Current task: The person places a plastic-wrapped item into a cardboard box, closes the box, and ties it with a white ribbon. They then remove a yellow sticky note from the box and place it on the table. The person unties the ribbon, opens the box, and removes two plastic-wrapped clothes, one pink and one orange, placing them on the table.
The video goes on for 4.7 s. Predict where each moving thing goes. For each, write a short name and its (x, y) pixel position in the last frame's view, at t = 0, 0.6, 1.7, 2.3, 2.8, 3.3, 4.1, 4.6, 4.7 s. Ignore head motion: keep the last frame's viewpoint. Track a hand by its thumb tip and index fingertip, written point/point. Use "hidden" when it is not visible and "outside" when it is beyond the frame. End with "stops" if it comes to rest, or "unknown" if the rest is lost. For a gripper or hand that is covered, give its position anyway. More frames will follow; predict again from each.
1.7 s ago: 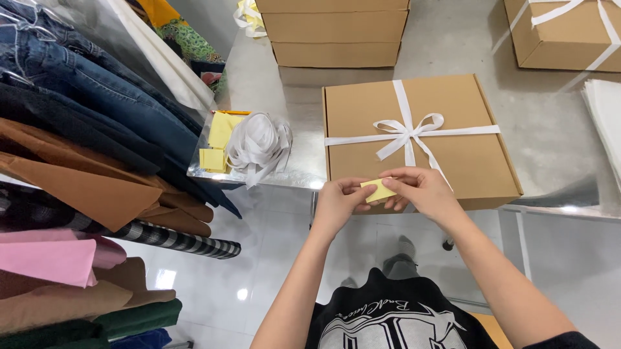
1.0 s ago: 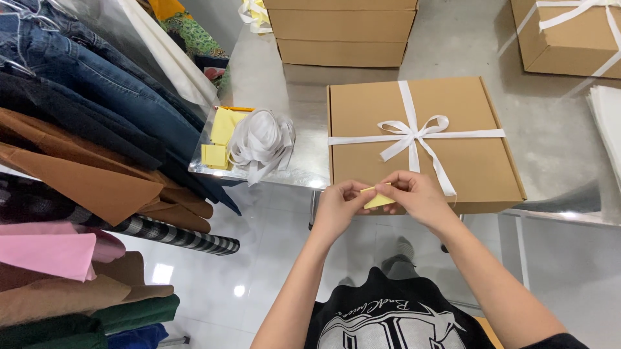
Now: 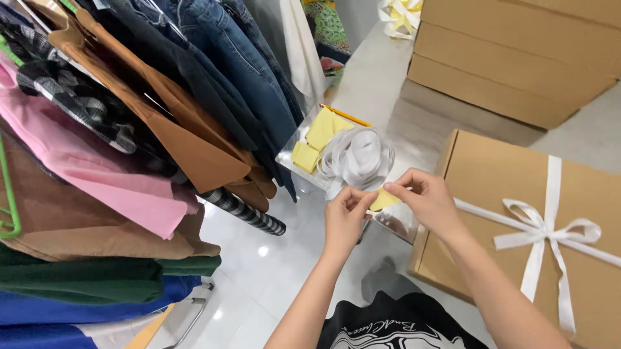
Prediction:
folded yellow sticky note: (383, 200) (355, 154) (330, 118) (340, 120) stops
long white ribbon: (548, 234) (548, 234) (548, 234) (548, 234) (548, 234) (546, 235) (544, 261) (575, 272) (575, 272)
left hand: (376, 194)/(371, 197) (349, 161)/(342, 158) (331, 121)/(329, 110) (410, 145)/(424, 136) (507, 249)/(516, 234) (522, 253)/(520, 245) (438, 338)/(430, 336) outside outside
right hand: (388, 187)/(394, 189) (357, 144)/(359, 144) (381, 122)/(381, 121) (502, 192)/(500, 186) (559, 251)/(584, 244) (556, 265)/(561, 265) outside/(568, 348) outside outside

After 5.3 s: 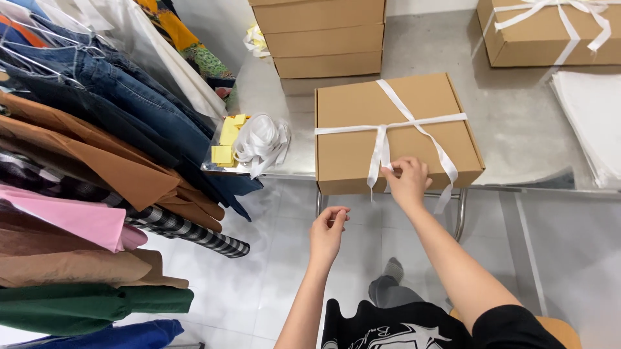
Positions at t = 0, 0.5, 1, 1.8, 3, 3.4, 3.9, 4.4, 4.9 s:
long white ribbon: (390, 131) (392, 134) (386, 153) (391, 165) (394, 143) (413, 122) (415, 119) (415, 119) (419, 112)
left hand: (342, 214)/(349, 212) (375, 232)/(369, 226) (393, 252)/(389, 245) (403, 255)/(400, 243) (341, 198)/(342, 190) (352, 190)/(353, 177) (383, 130)/(383, 126) (396, 96)/(388, 101) (417, 89)/(412, 96)
right hand: (381, 170)/(391, 169) (382, 242)/(378, 235) (383, 252)/(385, 239) (390, 253)/(396, 247) (400, 256)/(399, 250) (417, 214)/(415, 212) (456, 114)/(450, 113) (423, 86)/(418, 86) (418, 90)/(415, 82)

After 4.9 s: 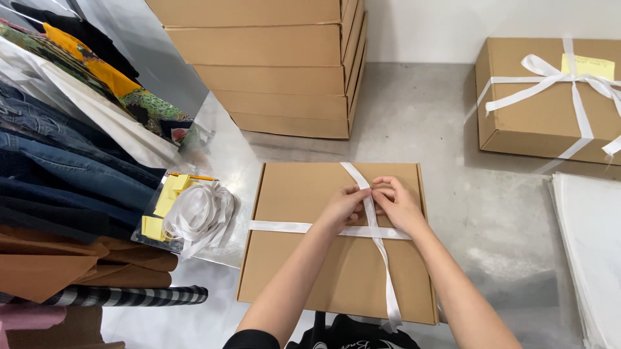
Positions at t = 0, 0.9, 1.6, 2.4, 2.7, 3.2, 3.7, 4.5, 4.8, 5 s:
long white ribbon: (373, 219) (356, 220) (311, 142) (339, 238) (339, 238) (355, 251) (391, 308) (270, 281) (260, 294) (249, 304)
flat cardboard box with hinged lid: (339, 238) (339, 238) (339, 238) (342, 243) (338, 251) (349, 279) (384, 341) outside (472, 316) (435, 301)
left hand: (372, 190)/(369, 193) (363, 192)/(364, 191) (232, 160)/(229, 154) (261, 244)/(253, 228) (261, 253)/(253, 237) (285, 295)/(277, 258) (391, 331)/(387, 314) (247, 221)/(251, 226) (239, 239)/(242, 242) (225, 247)/(226, 255)
right hand: (373, 193)/(373, 179) (359, 167)/(349, 169) (401, 136)/(372, 142) (364, 281)/(353, 278) (347, 330)/(344, 331) (377, 324)/(378, 320) outside outside outside (479, 329)/(472, 319)

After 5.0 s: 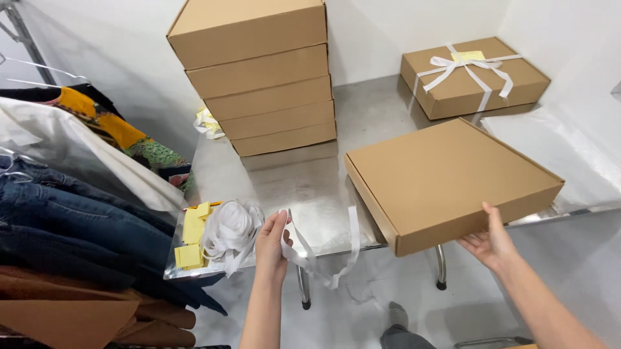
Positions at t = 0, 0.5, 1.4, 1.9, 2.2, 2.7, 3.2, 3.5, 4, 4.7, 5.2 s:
long white ribbon: (312, 264) (298, 262) (310, 245) (317, 216) (319, 215) (314, 239) (301, 237) (311, 248) (347, 246) (347, 238) (351, 268)
flat cardboard box with hinged lid: (450, 182) (423, 178) stops
left hand: (284, 211)/(286, 219) (284, 232)/(286, 226) (268, 223)/(303, 208) (324, 218)/(335, 204) (323, 211)/(336, 198) (306, 210)/(317, 189) (265, 206)/(271, 186) (273, 217)/(272, 200) (303, 240)/(338, 227) (368, 269)/(369, 255) (360, 252)/(371, 237)
right hand: (482, 205)/(474, 214) (436, 229)/(434, 252) (293, 228)/(278, 218) (299, 180)/(277, 157) (310, 169)/(288, 152) (317, 200)/(300, 198) (308, 261)/(306, 279) (324, 285)/(319, 295) (338, 247)/(320, 235) (348, 229)/(328, 208) (350, 259)/(334, 264)

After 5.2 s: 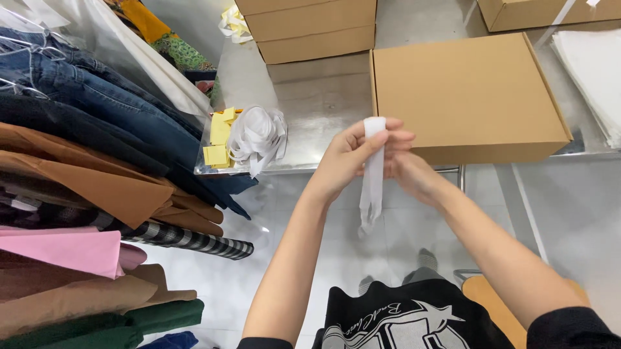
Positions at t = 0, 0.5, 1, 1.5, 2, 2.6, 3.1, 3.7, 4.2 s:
long white ribbon: (374, 165) (361, 165) (348, 159) (371, 167) (384, 156) (366, 169) (351, 175) (304, 145) (279, 134)
left hand: (390, 132)/(403, 121) (361, 121)/(382, 118) (324, 119)/(341, 109) (344, 156)/(373, 176) (400, 154)/(414, 158) (351, 130)/(354, 115) (361, 190)/(357, 181) (303, 165)/(296, 154) (280, 153)/(282, 142)
right hand: (375, 152)/(358, 158) (356, 201)/(350, 183) (355, 195)/(352, 206) (361, 143)/(347, 135) (394, 113)/(364, 121) (368, 181)/(363, 188) (334, 163)/(325, 158) (305, 141)/(309, 141) (287, 123)/(284, 118)

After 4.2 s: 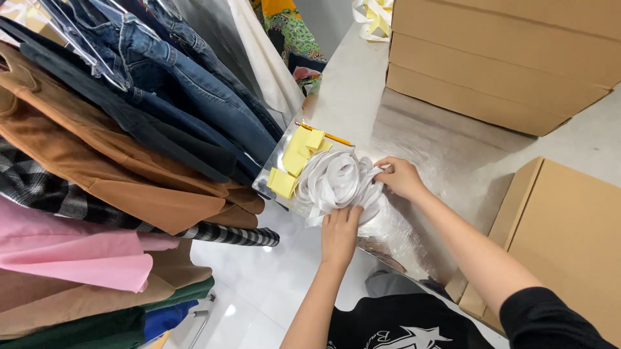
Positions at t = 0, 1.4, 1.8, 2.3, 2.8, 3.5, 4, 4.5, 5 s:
long white ribbon: (361, 189) (372, 206) stops
flat cardboard box with hinged lid: (563, 247) (613, 283) outside outside outside (612, 254) stops
left hand: (352, 219)/(361, 210) (480, 311)/(475, 287) (488, 279)/(471, 247) (521, 253)/(524, 233) (557, 257)/(573, 227) (509, 247)/(546, 222) (572, 231)/(557, 211) (568, 252)/(570, 249) outside/(510, 331)
right hand: (376, 180)/(376, 167) outside outside outside outside outside outside outside outside

